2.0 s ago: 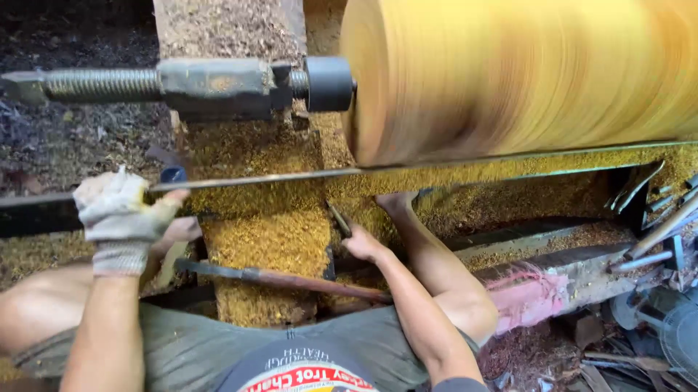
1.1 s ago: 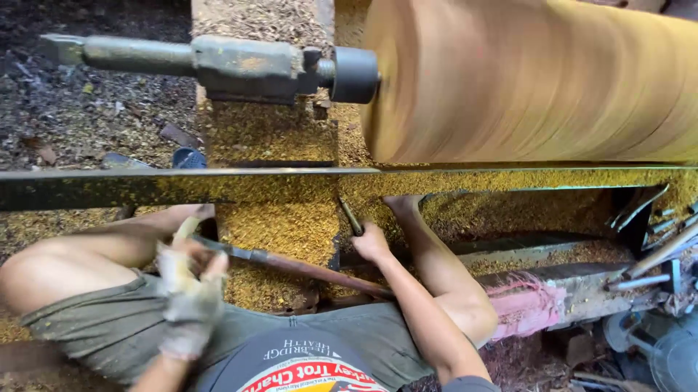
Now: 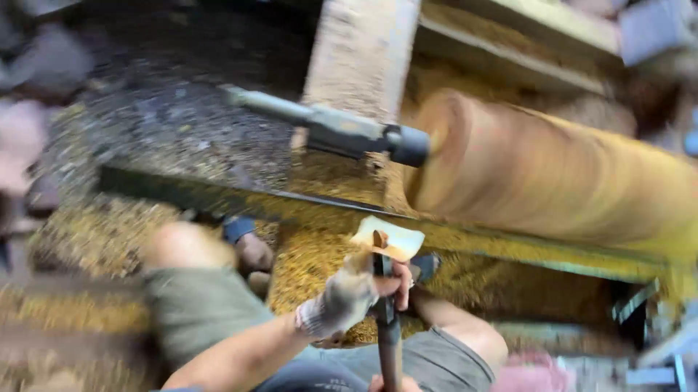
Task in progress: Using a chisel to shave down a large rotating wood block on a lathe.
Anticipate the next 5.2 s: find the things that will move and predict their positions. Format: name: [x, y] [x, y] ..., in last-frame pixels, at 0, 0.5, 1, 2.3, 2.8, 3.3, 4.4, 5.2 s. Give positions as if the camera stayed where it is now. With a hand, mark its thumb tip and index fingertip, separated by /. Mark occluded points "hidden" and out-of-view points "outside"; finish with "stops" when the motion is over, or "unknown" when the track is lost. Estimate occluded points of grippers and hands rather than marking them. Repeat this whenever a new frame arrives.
long wooden-handled chisel with chip guard: [387, 321] [418, 333] [380, 332] [403, 282] stops
left hand: [388, 287]/[401, 266] [426, 246]/[437, 246] [393, 247]/[390, 259] [404, 244]/[402, 251] stops
right hand: [380, 352]/[376, 350] outside/[352, 390] [339, 368]/[344, 372] [375, 297]/[362, 308] [375, 294]/[361, 300] stops

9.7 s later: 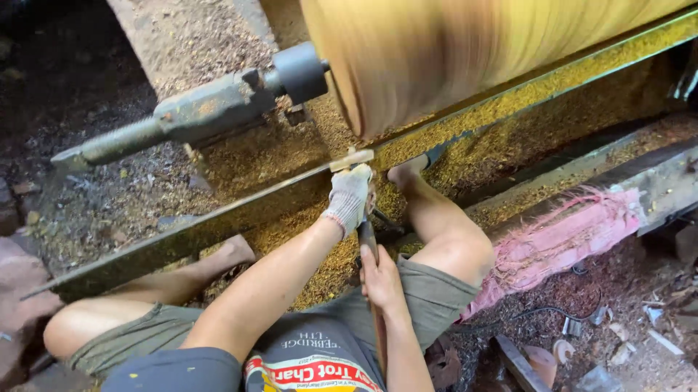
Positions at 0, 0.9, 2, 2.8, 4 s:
long wooden-handled chisel with chip guard: [368, 242] [353, 303] stops
long metal tool rest bar: [412, 142] [412, 142] [412, 142] [393, 146] [408, 135]
metal locking lever rod: [387, 221] [358, 192] [361, 195] [368, 198] [358, 195]
left hand: [368, 170]/[370, 176] [324, 260]/[313, 269] [139, 265]/[176, 260] [115, 268]/[135, 250] [133, 277]/[135, 245]
right hand: [364, 247]/[363, 260] [372, 203]/[384, 198] [367, 211]/[379, 203] [384, 227]/[375, 214] [369, 213]/[365, 189]

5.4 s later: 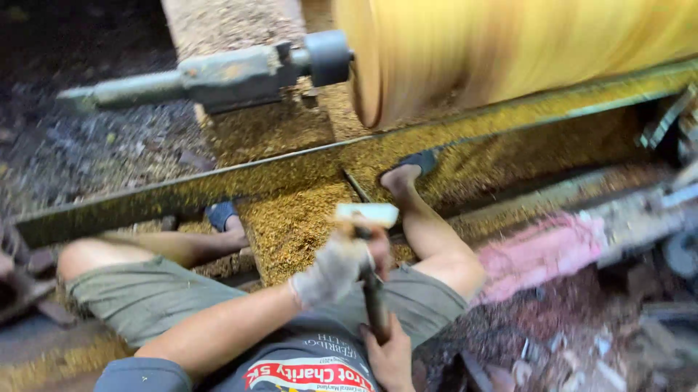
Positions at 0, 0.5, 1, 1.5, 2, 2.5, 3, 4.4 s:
long wooden-handled chisel with chip guard: [374, 296] [368, 271] [358, 248] [359, 234] [357, 235] stops
left hand: [375, 249]/[379, 235] [352, 178]/[355, 180] [363, 185]/[367, 195] [369, 157]/[370, 170] [369, 155]/[369, 169] [368, 153]/[368, 165] [369, 151]/[370, 163] [368, 156]/[368, 165]
right hand: [361, 327]/[372, 318] [352, 300]/[360, 294] [354, 267]/[357, 267] [366, 248]/[363, 253] [364, 245]/[360, 253] [360, 245]/[361, 254] [360, 243]/[358, 251] [359, 242]/[359, 249]

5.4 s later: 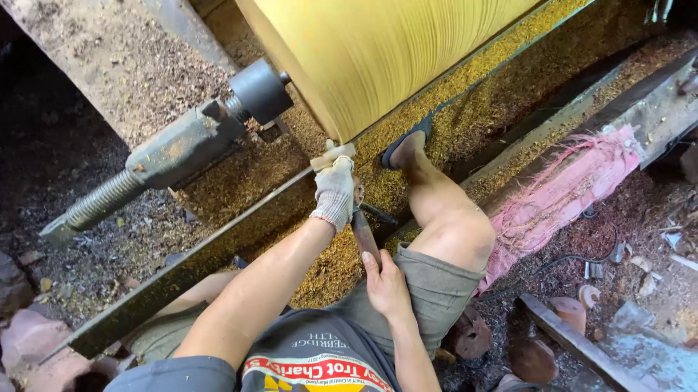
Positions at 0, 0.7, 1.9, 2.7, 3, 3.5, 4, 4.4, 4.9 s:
long wooden-handled chisel with chip guard: [363, 234] [367, 235] [363, 232] [363, 230] [353, 231] [326, 307] [392, 288] [491, 232] hidden
left hand: [346, 159]/[348, 164] [352, 160]/[355, 171] [350, 157]/[351, 162] [348, 153]/[353, 165] [334, 160]/[336, 168] [208, 278]/[266, 247] [349, 231]/[379, 233] [466, 149]/[473, 140] unknown
right hand: [367, 252]/[376, 251] [370, 254]/[373, 259] [368, 252]/[375, 251] [367, 249]/[373, 248] [358, 253]/[364, 251] [348, 316]/[347, 310] [395, 316]/[393, 299] [441, 269]/[447, 256] outside

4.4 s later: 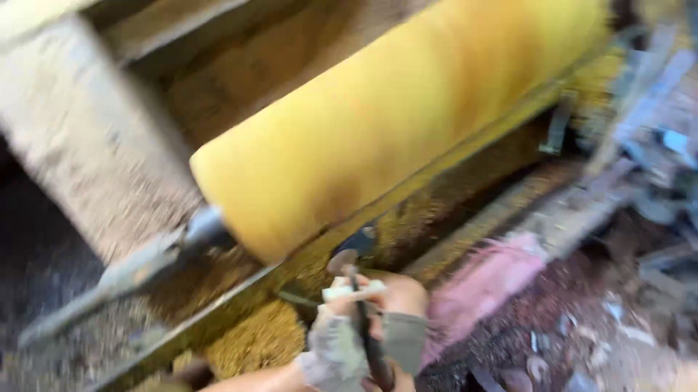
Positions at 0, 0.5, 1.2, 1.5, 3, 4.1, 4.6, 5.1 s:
long wooden-handled chisel with chip guard: [371, 346] [682, 290] outside outside [630, 91] stops
metal locking lever rod: [558, 125] [558, 125] [558, 125] [558, 125] [543, 129] [565, 107] [563, 101] [558, 103]
left hand: [342, 293]/[354, 280] [588, 247]/[549, 211] outside outside [518, 164]/[512, 164] [558, 133]/[526, 129] [556, 125]/[526, 124] [546, 129]/[524, 124]
right hand: [360, 359]/[368, 345] [524, 331]/[527, 297] [539, 389]/outside [613, 322]/[603, 325] [522, 160]/[516, 173] [640, 58]/[633, 59] [647, 45]/[641, 47] [587, 125]/[581, 126]

